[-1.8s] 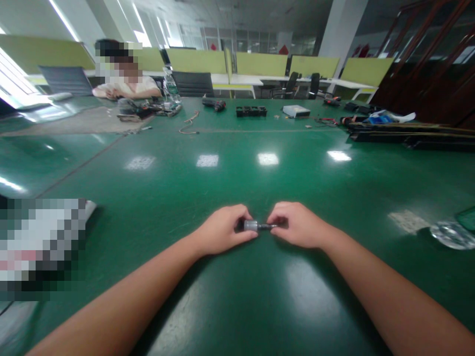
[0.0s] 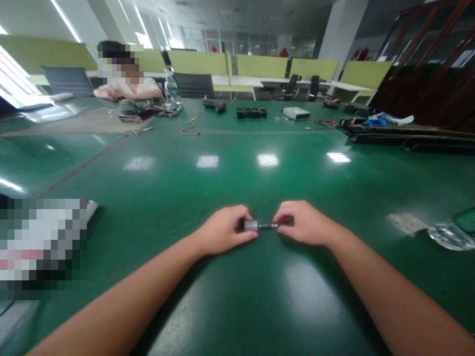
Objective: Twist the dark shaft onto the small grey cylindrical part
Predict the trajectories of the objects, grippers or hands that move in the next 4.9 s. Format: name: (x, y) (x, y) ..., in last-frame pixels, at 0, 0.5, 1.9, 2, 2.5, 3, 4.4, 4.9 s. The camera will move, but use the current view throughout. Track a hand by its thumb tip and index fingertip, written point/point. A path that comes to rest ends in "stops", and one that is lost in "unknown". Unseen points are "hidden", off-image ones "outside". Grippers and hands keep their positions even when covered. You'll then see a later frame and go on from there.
right hand: (279, 230)/(273, 228) (269, 233)/(263, 227) (269, 231)/(263, 229) (270, 231)/(263, 229) (270, 232)/(264, 230) (272, 231)/(266, 229) (277, 231)/(271, 230) (279, 231)/(274, 230)

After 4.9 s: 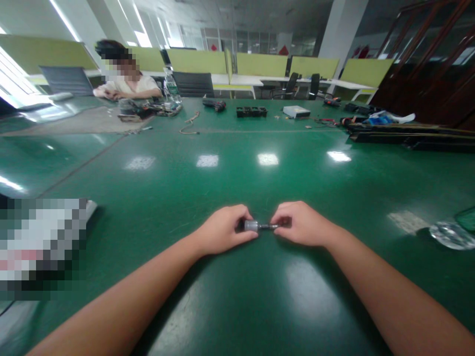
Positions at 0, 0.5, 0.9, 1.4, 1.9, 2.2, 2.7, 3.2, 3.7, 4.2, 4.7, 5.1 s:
right hand: (278, 231)/(273, 229) (280, 230)/(275, 229) (282, 229)/(277, 228) (283, 229)/(278, 228) (271, 230)/(257, 215) (271, 232)/(262, 223) (264, 230)/(261, 228) (266, 231)/(262, 229) (266, 231)/(263, 229) (267, 231)/(264, 229) stops

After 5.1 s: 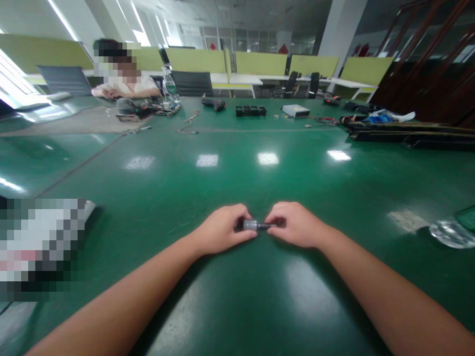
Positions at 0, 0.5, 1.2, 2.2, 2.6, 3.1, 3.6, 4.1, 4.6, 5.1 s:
right hand: (270, 231)/(266, 229) (272, 230)/(268, 229) (276, 230)/(273, 228) (282, 227)/(278, 226) (281, 228)/(276, 227) (274, 229)/(271, 228) (269, 232)/(261, 224) (264, 231)/(258, 226) stops

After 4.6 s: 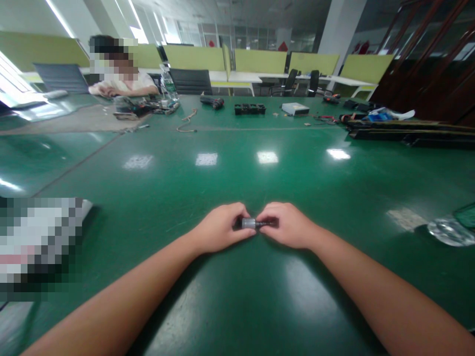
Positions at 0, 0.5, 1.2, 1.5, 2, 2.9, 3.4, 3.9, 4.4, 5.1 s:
right hand: (262, 229)/(257, 227) (263, 228)/(258, 226) (265, 229)/(259, 228) (265, 229)/(259, 227) (263, 230)/(260, 227) (267, 229)/(264, 227) (270, 227)/(267, 226) (272, 228)/(270, 227) (275, 227)/(271, 226) (281, 225)/(277, 224)

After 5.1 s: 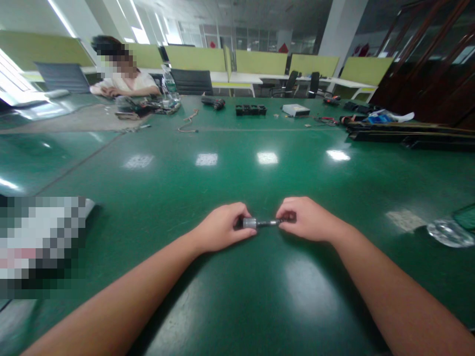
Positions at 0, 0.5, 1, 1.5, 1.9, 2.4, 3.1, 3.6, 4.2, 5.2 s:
right hand: (283, 225)/(279, 223) (271, 227)/(260, 216) (267, 230)/(261, 223) (263, 229)/(260, 225) (263, 228)/(260, 226) (265, 228)/(261, 226) (267, 228)/(263, 227) (268, 228)/(264, 226) (270, 228)/(266, 227) (275, 228)/(272, 226)

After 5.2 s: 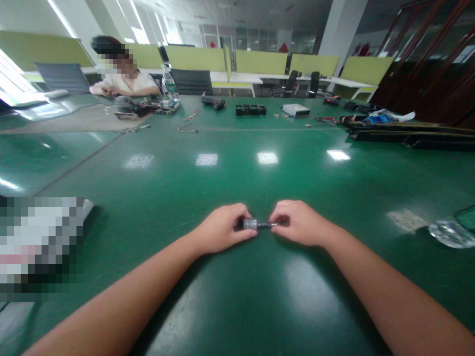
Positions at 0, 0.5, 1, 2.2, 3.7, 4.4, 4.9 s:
right hand: (275, 229)/(272, 227) (277, 228)/(274, 227) (282, 227)/(279, 226) (271, 231)/(263, 220) (269, 230)/(261, 228) stops

